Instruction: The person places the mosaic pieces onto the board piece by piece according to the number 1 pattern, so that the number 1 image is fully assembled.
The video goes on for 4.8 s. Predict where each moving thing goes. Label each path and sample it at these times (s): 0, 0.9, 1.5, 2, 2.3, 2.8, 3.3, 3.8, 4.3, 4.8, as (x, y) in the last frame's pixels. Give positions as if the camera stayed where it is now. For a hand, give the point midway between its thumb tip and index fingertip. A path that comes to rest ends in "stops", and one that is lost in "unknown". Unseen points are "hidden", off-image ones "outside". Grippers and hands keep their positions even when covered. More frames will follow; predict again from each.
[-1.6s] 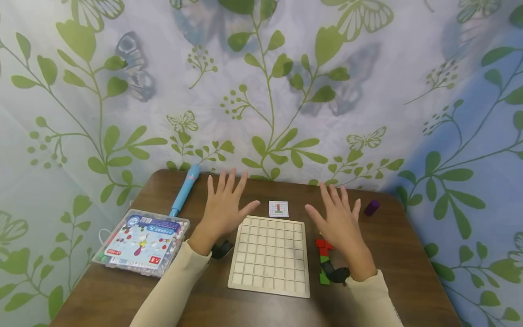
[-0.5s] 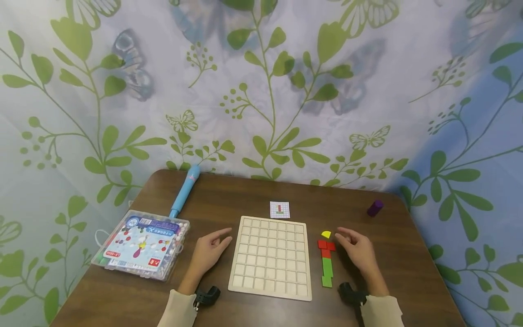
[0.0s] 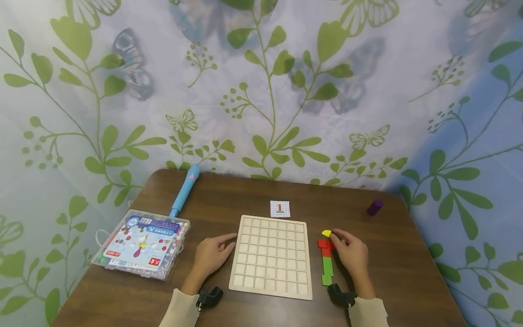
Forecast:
yellow mosaic piece: (326, 233) (327, 233) (326, 232) (326, 232) (327, 232) (329, 232) (329, 229) (314, 223) (301, 225) (282, 224)
right hand: (336, 233) (334, 234) (335, 233) (334, 234) (335, 235) (337, 235) (336, 233) (321, 226) (307, 229) (289, 227)

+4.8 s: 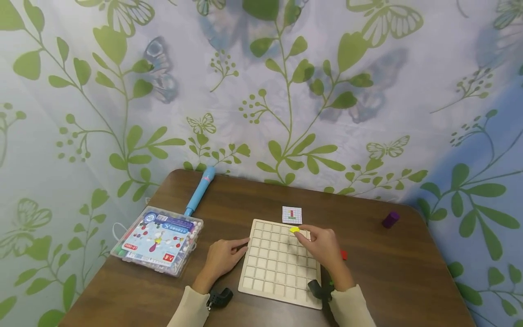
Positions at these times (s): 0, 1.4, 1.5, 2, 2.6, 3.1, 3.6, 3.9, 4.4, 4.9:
yellow mosaic piece: (294, 230) (274, 235) stops
right hand: (300, 233) (279, 237) (279, 237) (279, 237) (280, 237) (282, 236) (296, 232) (317, 223) (353, 245) (351, 256)

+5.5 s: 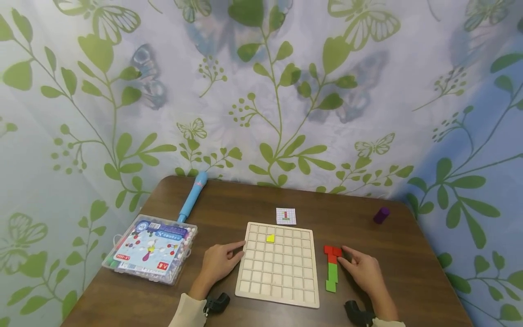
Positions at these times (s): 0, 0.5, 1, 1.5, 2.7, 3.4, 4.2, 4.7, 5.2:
red square mosaic piece: (337, 252) (337, 252) (337, 252) (337, 251) (340, 245) (323, 234) (292, 230) (281, 236) (282, 237)
right hand: (344, 253) (343, 254) (344, 254) (344, 254) (347, 248) (329, 238) (298, 232) (286, 238) (287, 239)

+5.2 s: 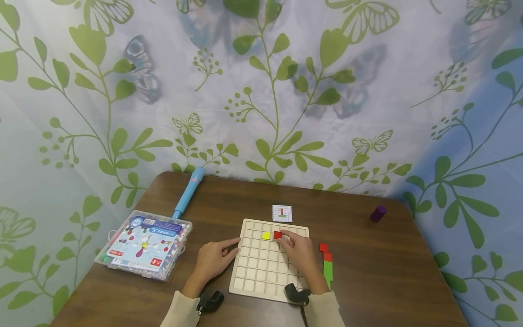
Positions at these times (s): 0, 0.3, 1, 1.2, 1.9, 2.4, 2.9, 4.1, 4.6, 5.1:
right hand: (283, 237) (282, 238) (281, 238) (280, 238) (280, 237) (281, 238) (283, 237) (332, 244) (333, 246) (329, 247)

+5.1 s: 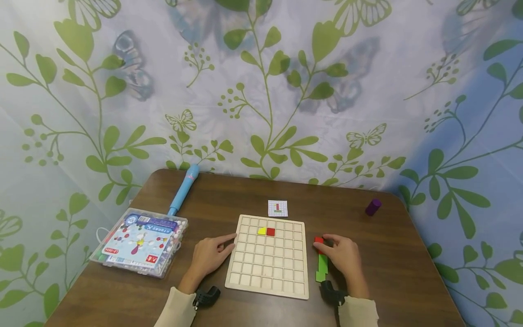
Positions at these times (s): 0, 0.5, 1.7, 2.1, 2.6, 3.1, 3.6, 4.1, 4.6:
red square mosaic piece: (319, 241) (319, 241) (319, 241) (319, 240) (317, 239) (307, 239) (306, 239) (288, 241) (277, 240)
right hand: (324, 241) (323, 241) (323, 242) (324, 242) (322, 240) (312, 241) (309, 241) (292, 242) (281, 241)

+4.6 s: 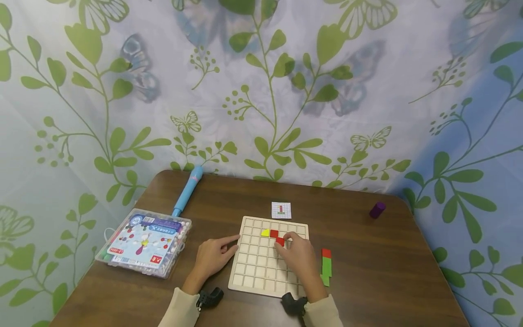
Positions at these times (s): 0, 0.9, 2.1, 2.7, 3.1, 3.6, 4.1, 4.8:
right hand: (284, 243) (277, 243) (277, 244) (281, 242) (299, 238) (323, 242) (338, 254) (332, 252)

